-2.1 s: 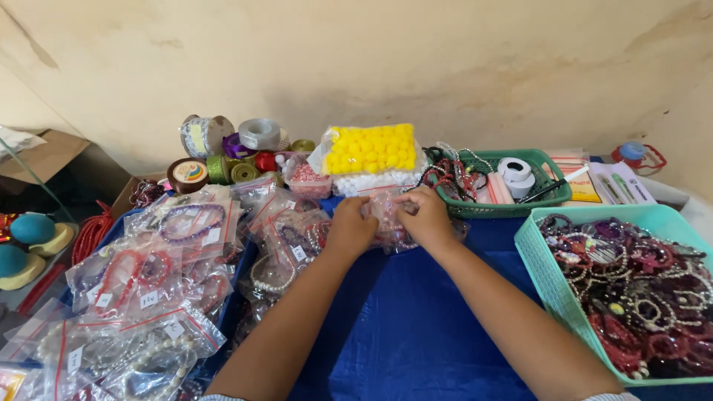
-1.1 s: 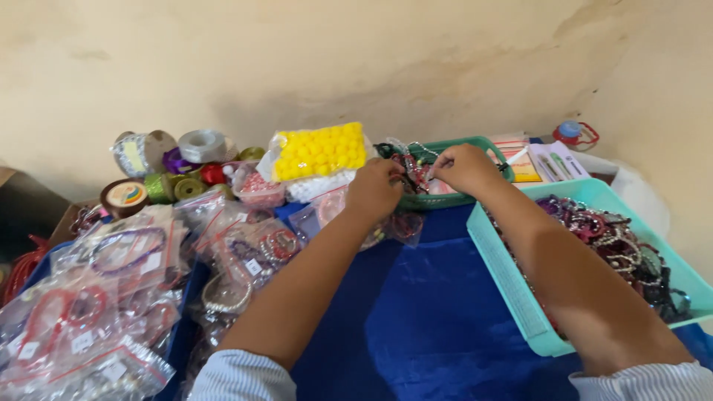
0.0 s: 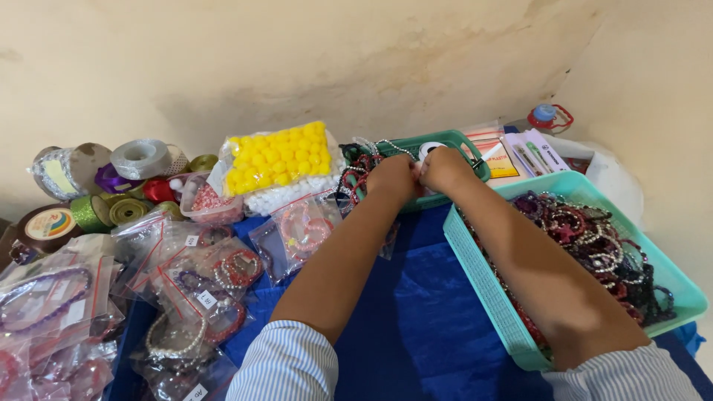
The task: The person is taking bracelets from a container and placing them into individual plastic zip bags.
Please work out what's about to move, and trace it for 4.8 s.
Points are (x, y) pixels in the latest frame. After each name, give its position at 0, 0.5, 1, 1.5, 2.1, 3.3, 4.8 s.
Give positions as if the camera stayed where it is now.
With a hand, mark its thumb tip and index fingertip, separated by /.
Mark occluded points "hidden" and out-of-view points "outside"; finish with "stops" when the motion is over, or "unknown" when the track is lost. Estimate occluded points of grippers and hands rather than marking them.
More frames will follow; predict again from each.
empty clear zip bag: hidden (416, 166) (402, 173) (370, 206) (339, 282) (342, 277) (344, 275)
left hand: (419, 188)/(413, 176) (409, 179)/(412, 171) (395, 180)/(393, 180) (352, 218)/(360, 211) (329, 294)/(330, 291) (332, 310)/(328, 300) (338, 302)/(331, 297)
right hand: (416, 175)/(426, 177) (420, 181)/(425, 176) (409, 180)/(412, 176) (383, 215)/(382, 208) (350, 296)/(351, 287) (351, 306)/(352, 299) (350, 294)/(351, 293)

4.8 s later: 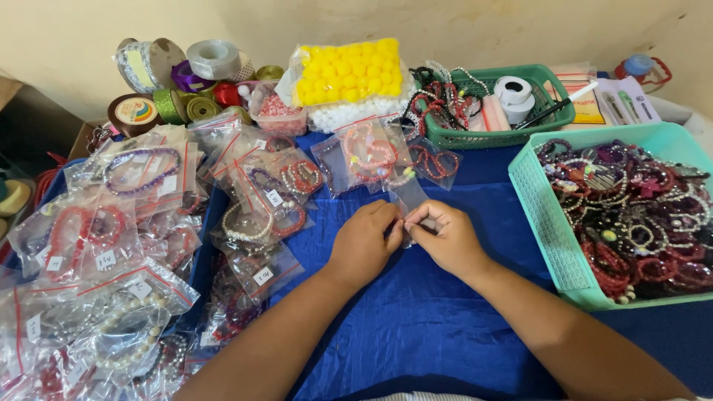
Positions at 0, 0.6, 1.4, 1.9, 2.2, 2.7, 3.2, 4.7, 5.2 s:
empty clear zip bag: (409, 205) (407, 208) (404, 215) (401, 214) (401, 210) (402, 211) (402, 211) (402, 224) (402, 224)
left hand: (402, 226)/(396, 221) (401, 227)/(396, 218) (397, 228)/(393, 220) (387, 215)/(382, 199) (378, 210)/(377, 201) (378, 209)/(373, 207) (379, 207)/(374, 205) (572, 224)/(581, 205) (612, 220)/(609, 216)
right hand: (408, 225)/(410, 224) (418, 222)/(412, 216) (432, 210)/(422, 207) (427, 207)/(428, 208) (425, 207)/(434, 213) (425, 207)/(430, 212) (429, 200)/(435, 205) (579, 217)/(585, 200) (639, 227)/(632, 220)

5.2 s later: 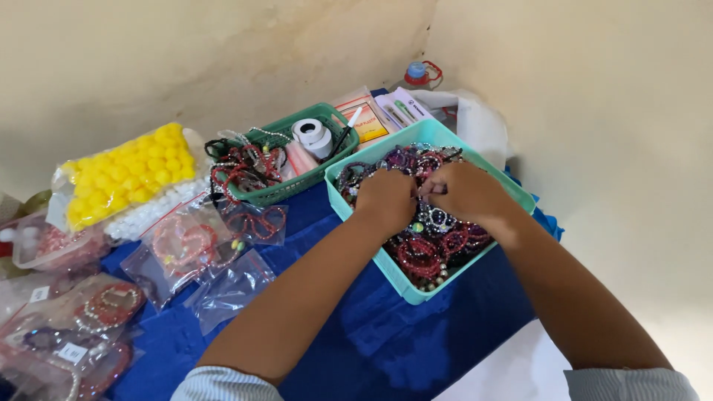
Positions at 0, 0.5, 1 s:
left hand: (410, 202)/(408, 199) (420, 206)/(413, 192) (408, 195)/(403, 185)
right hand: (428, 199)/(424, 195) (435, 201)/(426, 193) (427, 191)/(423, 179)

